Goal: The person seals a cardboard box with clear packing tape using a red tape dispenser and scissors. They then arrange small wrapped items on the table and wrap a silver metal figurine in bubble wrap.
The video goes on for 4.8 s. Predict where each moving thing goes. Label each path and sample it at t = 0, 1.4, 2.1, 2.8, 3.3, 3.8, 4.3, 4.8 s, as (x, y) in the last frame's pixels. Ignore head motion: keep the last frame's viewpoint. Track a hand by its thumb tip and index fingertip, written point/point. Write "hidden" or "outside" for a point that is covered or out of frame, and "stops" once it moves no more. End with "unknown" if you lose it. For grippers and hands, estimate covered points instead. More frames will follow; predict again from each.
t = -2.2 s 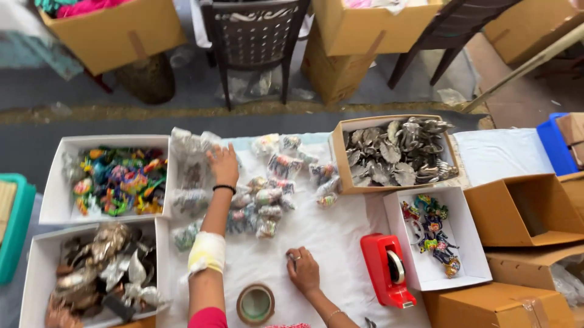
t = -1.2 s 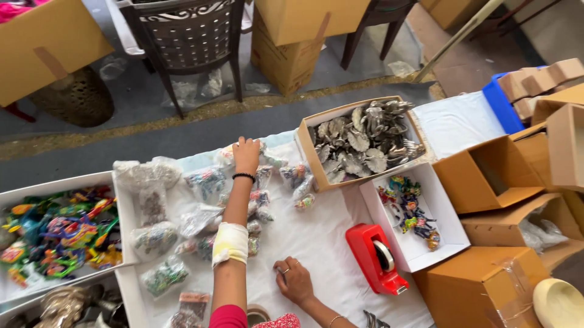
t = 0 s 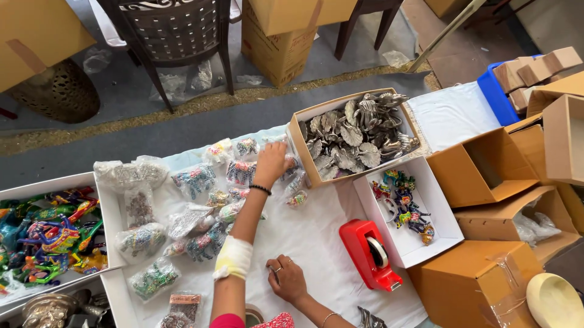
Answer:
wrapped blue elephant figurine: (193, 180) (193, 180) (195, 177) (162, 207) stops
wrapped pink and navy elephant figurine: (241, 172) (250, 174) stops
small wrapped pink figurine: hidden hidden (235, 208) (236, 208) (228, 177) (221, 182) stops
small wrapped yellowish figurine: (219, 198) (219, 198) (219, 198) (219, 198) (219, 198) (214, 203) (197, 191) (192, 192)
clear packet with orange label: (190, 220) (190, 220) (190, 220) (190, 220) (190, 220) (190, 220) (169, 211) (149, 202)
left hand: (289, 160)/(285, 145) (270, 180)/(252, 156) (221, 177)/(197, 156) (239, 214)/(230, 200) (234, 176)/(233, 163) (230, 210)/(201, 202) (207, 205)/(199, 184) (203, 192)/(189, 176)

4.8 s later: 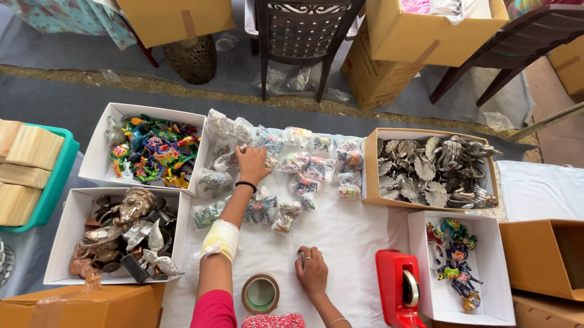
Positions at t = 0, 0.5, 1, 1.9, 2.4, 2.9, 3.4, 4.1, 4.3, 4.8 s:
left hand: (271, 170)/(265, 152) (269, 183)/(273, 150) (280, 163)/(278, 141) (271, 164)/(288, 129) (282, 158)/(294, 123) (283, 157)/(301, 134) (284, 174)/(286, 155) (264, 170)/(268, 152) (269, 183)/(270, 160) (259, 197)/(261, 181)

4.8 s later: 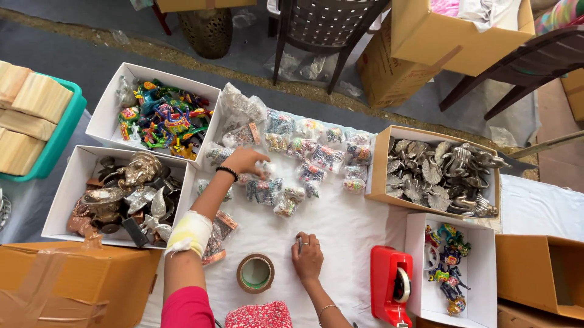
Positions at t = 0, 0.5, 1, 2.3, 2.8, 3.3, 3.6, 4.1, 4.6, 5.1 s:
small white wrapped figurine: (266, 169) (267, 141) (267, 125) (260, 132) stops
clear packet with orange label: (242, 137) (242, 137) hidden (206, 123) (201, 144) (230, 125) stops
clear packet with brown item: hidden hidden hidden (243, 137) (256, 138) (332, 210) (319, 234) (307, 249) (309, 265) (305, 282)
left hand: (265, 176)/(269, 161) (263, 153)/(266, 142) (267, 129)/(261, 115) (195, 126)/(186, 112) (191, 144)/(187, 131) (229, 121)/(231, 120) (223, 114)/(225, 104) (303, 227)/(306, 214) (313, 256)/(313, 250) (311, 264)/(307, 266)
right hand: (298, 241)/(299, 235) (299, 241)/(301, 235) (300, 240)/(301, 234) (244, 149)/(249, 146) (256, 142)/(259, 134) (335, 210)/(336, 206) (326, 229)/(324, 225) (311, 242)/(310, 238) (312, 261)/(313, 257) (321, 270)/(328, 260)

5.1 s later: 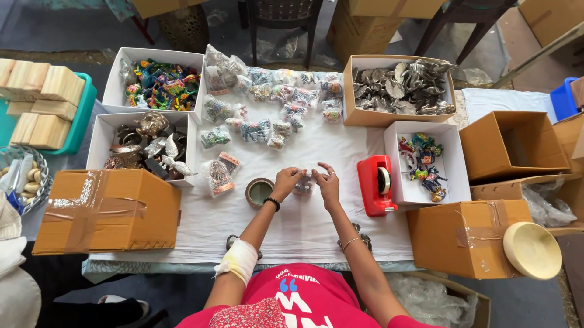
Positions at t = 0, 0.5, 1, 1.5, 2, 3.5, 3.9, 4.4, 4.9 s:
clear packet with brown item: (303, 185) (302, 186) (305, 179) (311, 185) (311, 187) (311, 185) (310, 186) (311, 186) (299, 154)
left hand: (305, 171)/(303, 176) (300, 174)/(302, 172) (303, 172)/(305, 166) (306, 179)/(315, 189) (311, 195)/(311, 198) (311, 194)/(312, 197) (309, 196)/(311, 198) (310, 195)/(310, 198) (293, 143)/(288, 134)
right hand: (313, 170)/(317, 164) (308, 180)/(309, 176) (312, 178)/(314, 173) (321, 191)/(317, 187) (378, 203)/(379, 197) (380, 216)/(370, 212) (309, 199)/(312, 189) (310, 183)/(331, 172) (303, 155)/(303, 149)

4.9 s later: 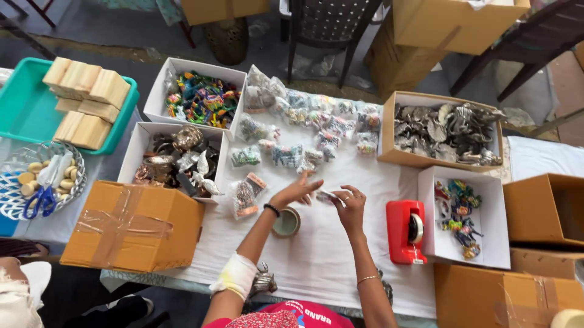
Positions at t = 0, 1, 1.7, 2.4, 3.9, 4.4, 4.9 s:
clear packet with brown item: (327, 197) (267, 103) stops
wrapped grey-green elephant figurine: (253, 129) (253, 129) (259, 124) (286, 109) (305, 121) stops
tiny wrapped multicolour figurine: (272, 133) (272, 133) (272, 133) (272, 133) (276, 122) (273, 121) (280, 119)
left hand: (323, 186)/(317, 174) (264, 99)/(264, 93) (257, 121)/(261, 114) (282, 119)/(282, 99) (279, 127)/(281, 126) (274, 125)/(272, 111) (278, 116)/(278, 109)

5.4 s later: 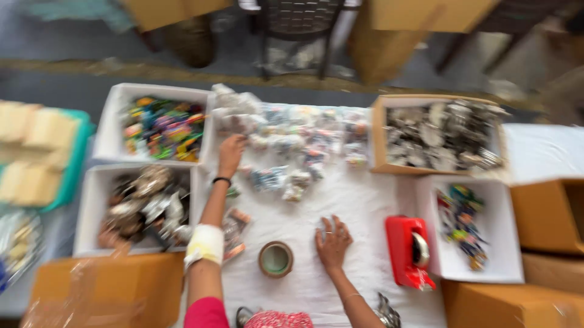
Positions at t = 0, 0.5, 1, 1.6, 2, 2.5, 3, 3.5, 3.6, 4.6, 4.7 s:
clear packet with orange label: (232, 242) (232, 242) (232, 242) (230, 183) (232, 140) (230, 136) stops
clear packet with orange label: (237, 220) (237, 220) (237, 220) (237, 220) (237, 220) (237, 220) (237, 223) (226, 187) (216, 165) (216, 158) (216, 158)
left hand: (242, 145)/(243, 138) (230, 205)/(227, 176) (239, 217)/(225, 206) (221, 174)/(223, 163) (229, 136)/(232, 130) (244, 165)/(239, 163) (243, 229)/(212, 234) (221, 182)/(215, 182) (216, 163)/(210, 162) (247, 171)/(248, 162) (249, 168)/(248, 162)

